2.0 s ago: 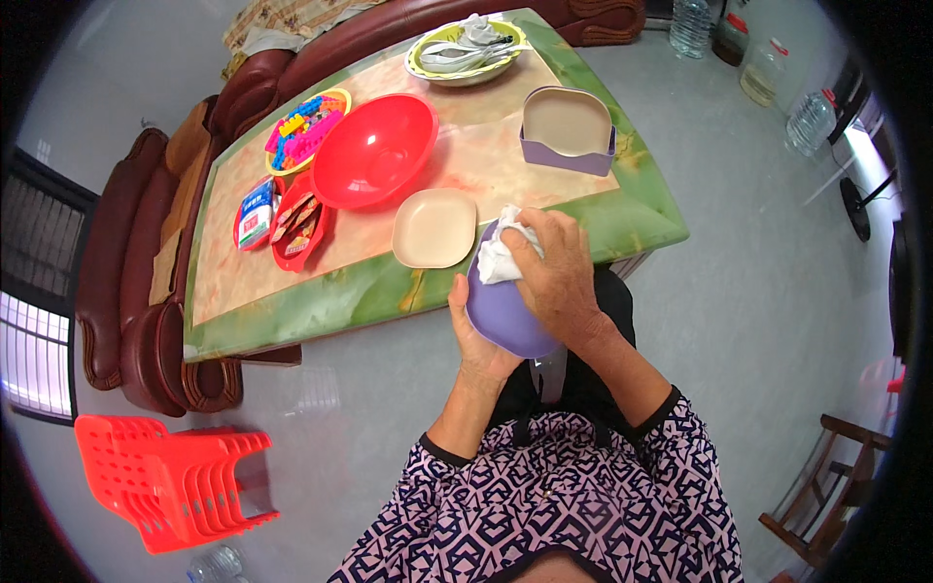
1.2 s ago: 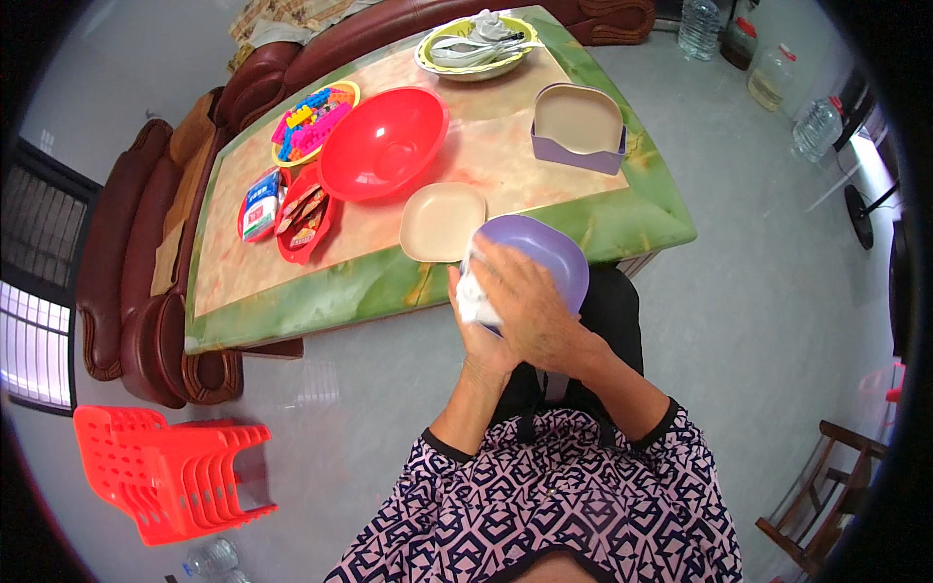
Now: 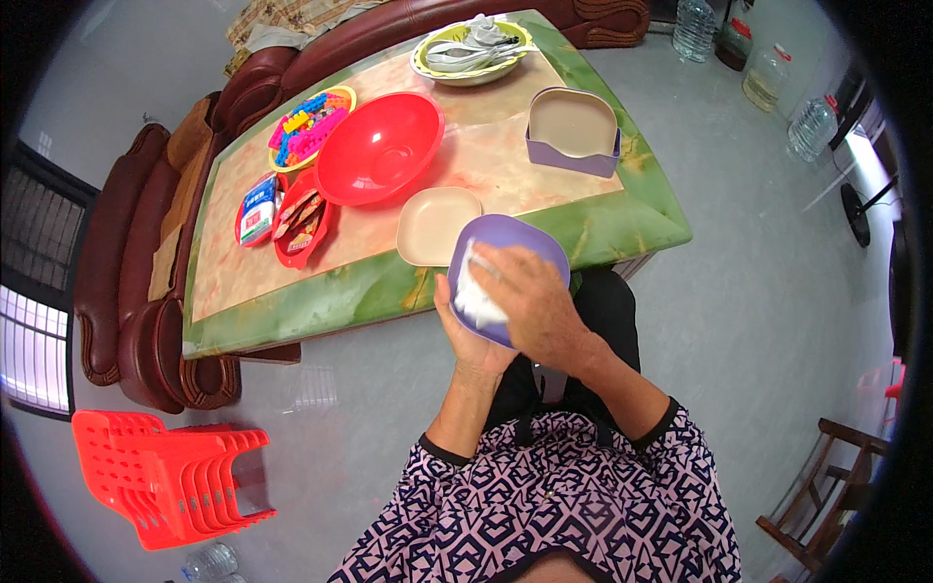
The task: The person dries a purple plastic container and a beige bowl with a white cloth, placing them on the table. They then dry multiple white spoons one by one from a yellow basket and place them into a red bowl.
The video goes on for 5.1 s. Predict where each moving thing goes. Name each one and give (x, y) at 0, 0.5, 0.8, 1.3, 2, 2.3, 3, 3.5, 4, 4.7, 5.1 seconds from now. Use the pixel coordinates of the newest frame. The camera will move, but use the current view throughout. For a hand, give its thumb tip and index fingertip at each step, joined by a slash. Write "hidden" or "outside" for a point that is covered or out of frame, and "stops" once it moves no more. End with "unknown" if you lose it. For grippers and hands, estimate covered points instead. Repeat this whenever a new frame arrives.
purple square plate: (509, 280) (506, 285) (502, 279) (510, 283) (522, 282) (512, 274) (506, 276) (518, 282) (534, 280) (501, 266) (519, 258)
white cloth: (478, 287) (536, 284) (526, 267) (518, 278) (486, 266) (487, 337) (506, 349) (576, 265) (587, 238) (579, 327) (551, 248)
left hand: (431, 277)/(489, 245) (434, 276)/(492, 244) (433, 273)/(486, 237) (438, 280)/(493, 245) (445, 279)/(501, 248) (437, 280)/(489, 258) (448, 280)/(486, 253) (460, 283)/(509, 247) (505, 280)/(507, 259) (465, 266)/(467, 252) (487, 258)/(489, 246)
right hand: (499, 301)/(481, 270) (554, 295)/(551, 277) (543, 276)/(547, 262) (534, 285)/(527, 255) (497, 280)/(494, 242) (502, 348)/(484, 321) (527, 360)/(505, 332) (561, 265)/(560, 243) (588, 250)/(601, 203) (574, 318)/(564, 306) (556, 255)/(555, 238)

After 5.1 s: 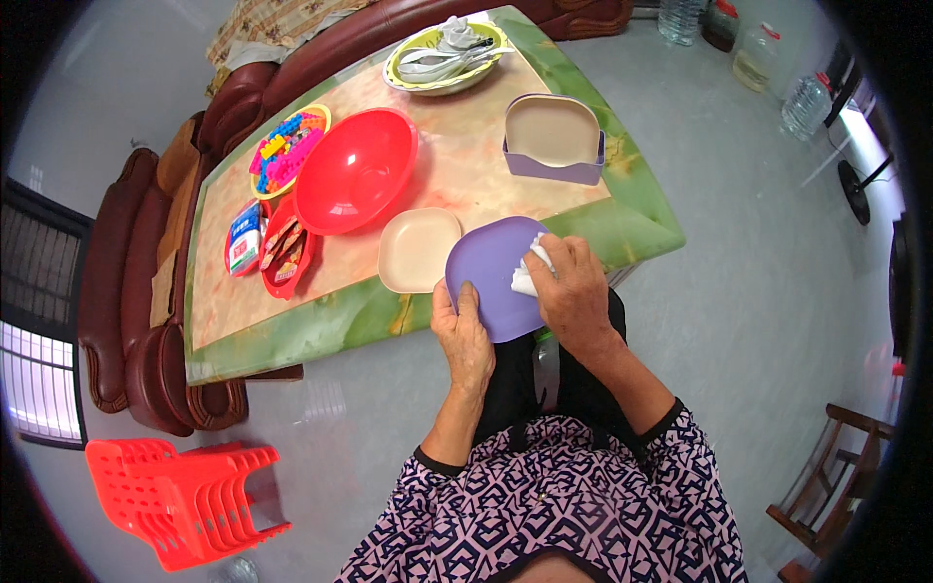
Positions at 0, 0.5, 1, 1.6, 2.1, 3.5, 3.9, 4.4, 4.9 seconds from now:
purple square plate: (501, 278) (506, 279) (513, 275) (501, 275) (465, 268) (550, 134) stops
beige square plate: (420, 249) (420, 249) (420, 249) (420, 249) (420, 249) (420, 249) (419, 248) (479, 233) (524, 288)
white cloth: (532, 268) (534, 332) (507, 323) (507, 341) (530, 235) (540, 228) (517, 224) (497, 264) (540, 231)
left hand: (467, 282)/(469, 269) (472, 280)/(476, 269) (477, 283)/(480, 269) (456, 283)/(459, 271) (421, 278)/(425, 268) (559, 267)/(532, 228) (462, 275)/(448, 260) (483, 277)/(477, 269) (511, 317)/(503, 318)
right hand: (538, 275)/(536, 258) (537, 325)/(525, 303) (513, 335)/(513, 328) (523, 351)/(512, 342) (532, 265)/(524, 218) (591, 150)/(605, 126) (525, 243)/(512, 218) (513, 283)/(504, 254) (540, 226)/(531, 206)

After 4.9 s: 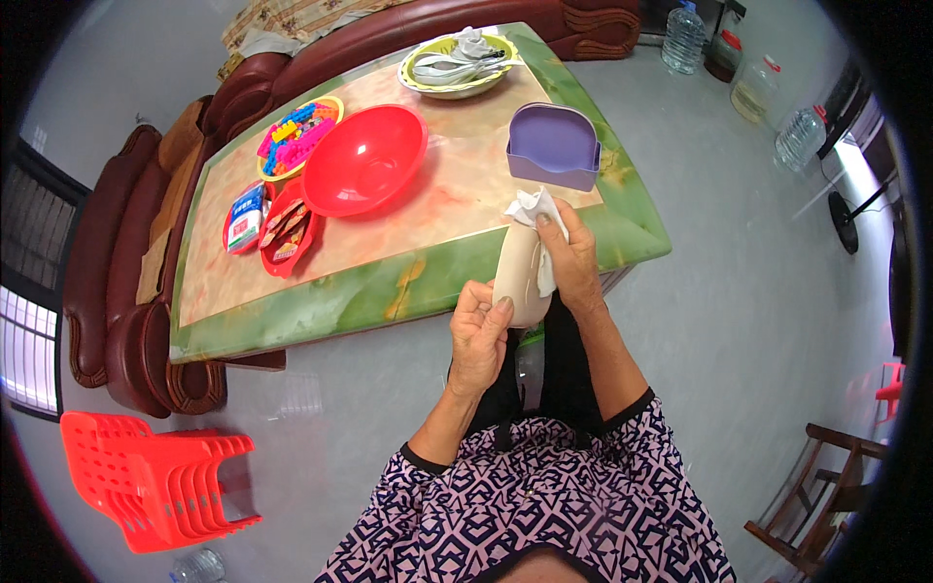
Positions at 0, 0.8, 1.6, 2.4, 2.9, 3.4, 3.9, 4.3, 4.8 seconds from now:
beige square plate: (520, 274) (487, 286) (449, 248) (457, 280) (451, 260) (453, 263) (463, 292) (491, 273) (472, 287)
white cloth: (538, 226) (480, 248) (472, 230) (447, 233) (441, 299) (440, 289) (468, 235) (538, 223) (465, 321)
left hand: (507, 301)/(499, 302) (523, 313)/(520, 290) (495, 296)/(468, 238) (500, 305)/(498, 280) (400, 280)/(453, 245) (403, 278)/(448, 243) (461, 284)/(471, 250) (470, 274)/(452, 249) (420, 275)/(474, 260)
right hand: (538, 221)/(531, 204) (491, 262)/(483, 238) (496, 258)/(474, 224) (462, 255)/(446, 230) (459, 322)/(434, 307) (453, 312)/(430, 299) (480, 253)/(460, 228) (534, 228)/(533, 204) (471, 336)/(463, 317)

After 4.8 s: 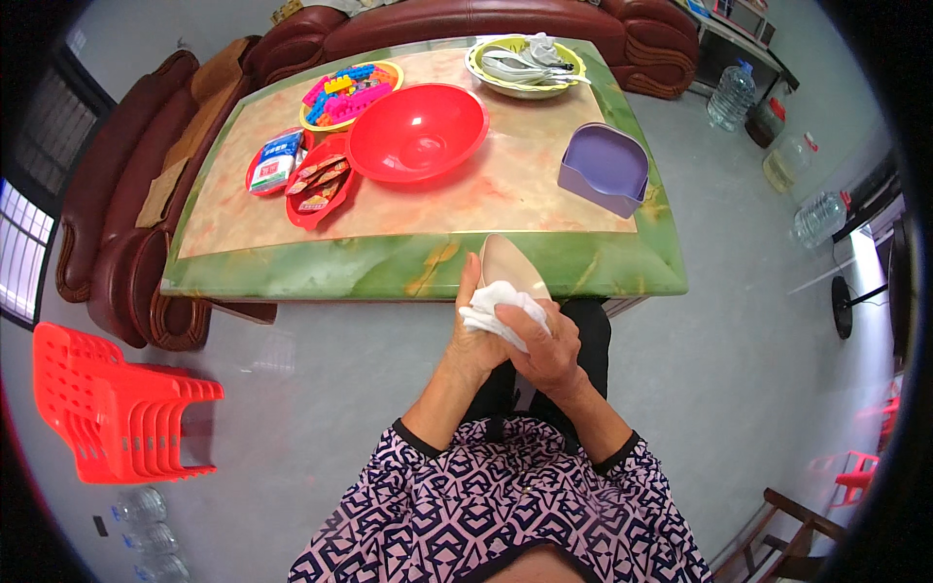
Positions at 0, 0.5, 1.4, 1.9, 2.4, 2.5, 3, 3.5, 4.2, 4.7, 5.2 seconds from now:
white cloth: (500, 312) (487, 271) (453, 324) (515, 268) (508, 258) (496, 260) (499, 257) (461, 329) (528, 275) (498, 282) (465, 321)
left hand: (460, 257)/(516, 256) (446, 270)/(510, 249) (423, 278)/(477, 252) (437, 277)/(496, 244) (434, 277)/(491, 241) (428, 274)/(487, 241) (437, 276)/(495, 246) (443, 280)/(504, 264) (447, 277)/(497, 249) (444, 280)/(492, 250) (440, 277)/(496, 260)
right hand: (499, 328)/(503, 308) (492, 304)/(481, 265) (470, 352)/(447, 321) (528, 293)/(535, 258) (522, 279)/(522, 247) (512, 286)/(509, 258) (509, 283)/(507, 251) (483, 347)/(457, 322) (536, 297)/(541, 283) (509, 299)/(509, 267) (474, 355)/(468, 318)

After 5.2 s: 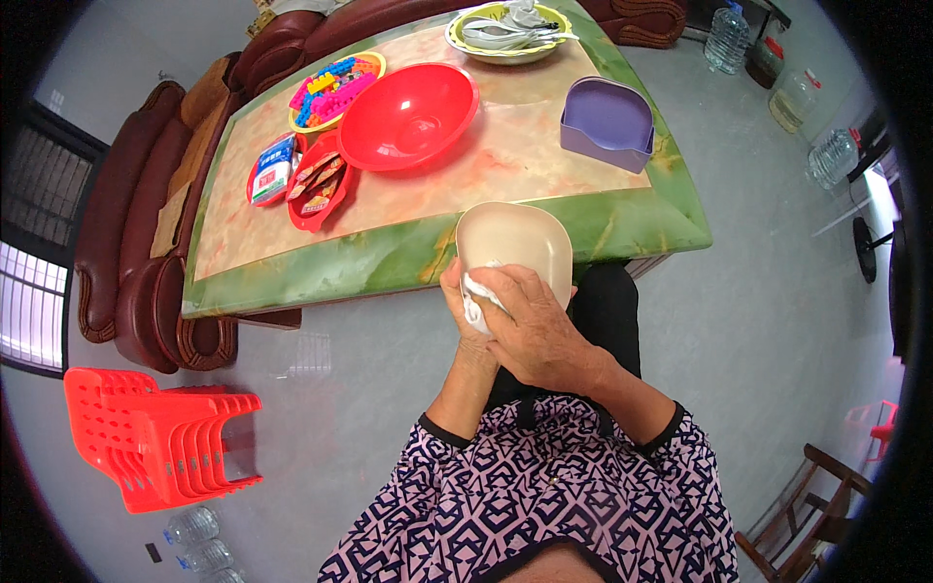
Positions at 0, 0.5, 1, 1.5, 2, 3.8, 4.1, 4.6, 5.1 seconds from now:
beige square plate: (515, 262) (536, 254) (537, 254) (553, 255) (514, 251) (526, 249) (527, 254) (491, 239) (488, 207)
white cloth: (480, 303) (523, 323) (539, 273) (521, 242) (572, 277) (522, 332) (517, 226) (534, 317) (484, 262)
left hand: (447, 261)/(504, 235) (515, 263)/(517, 245) (510, 260)/(511, 237) (499, 247)/(510, 227) (490, 254)/(483, 232) (494, 255)/(488, 238) (492, 250)/(494, 230) (462, 246)/(450, 228) (480, 251)/(499, 232)
right hand: (494, 338)/(481, 300) (545, 324)/(544, 312) (560, 295)/(553, 264) (521, 275)/(523, 235) (592, 293)/(580, 275) (542, 322)/(527, 297) (537, 255)/(530, 215) (560, 326)/(550, 315) (503, 275)/(487, 237)

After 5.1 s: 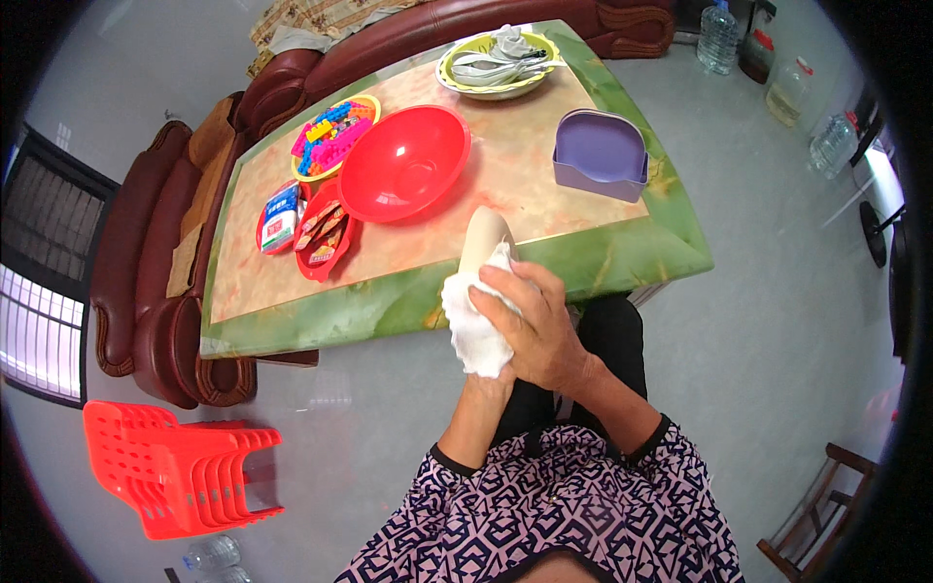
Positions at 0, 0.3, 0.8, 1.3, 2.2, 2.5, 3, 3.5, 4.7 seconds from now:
beige square plate: (485, 254) (486, 287) (466, 262) (493, 255) (608, 157) (603, 160) (623, 170) (576, 205) (304, 316)
white cloth: (478, 316) (514, 240) (509, 305) (565, 247) (540, 235) (541, 223) (553, 231) (550, 250) (550, 250)
purple holder with stacked plates: (601, 162) (601, 162) (601, 162) (601, 162) (601, 162) (600, 167) (616, 182) (567, 221) (314, 317)
left hand: (480, 297)/(498, 277) (491, 297)/(512, 284) (465, 271)/(456, 260) (474, 275)/(450, 262) (548, 265)/(550, 245) (545, 252)/(551, 232) (570, 253)/(550, 223) (521, 251)/(476, 223) (289, 342)/(292, 334)
right hand: (499, 325)/(479, 293) (513, 264)/(512, 219) (528, 309)/(517, 279) (535, 272)/(545, 248) (647, 153)/(649, 126) (640, 171)/(650, 159) (659, 197)/(656, 201) (622, 228)/(621, 228) (472, 271)/(463, 249)

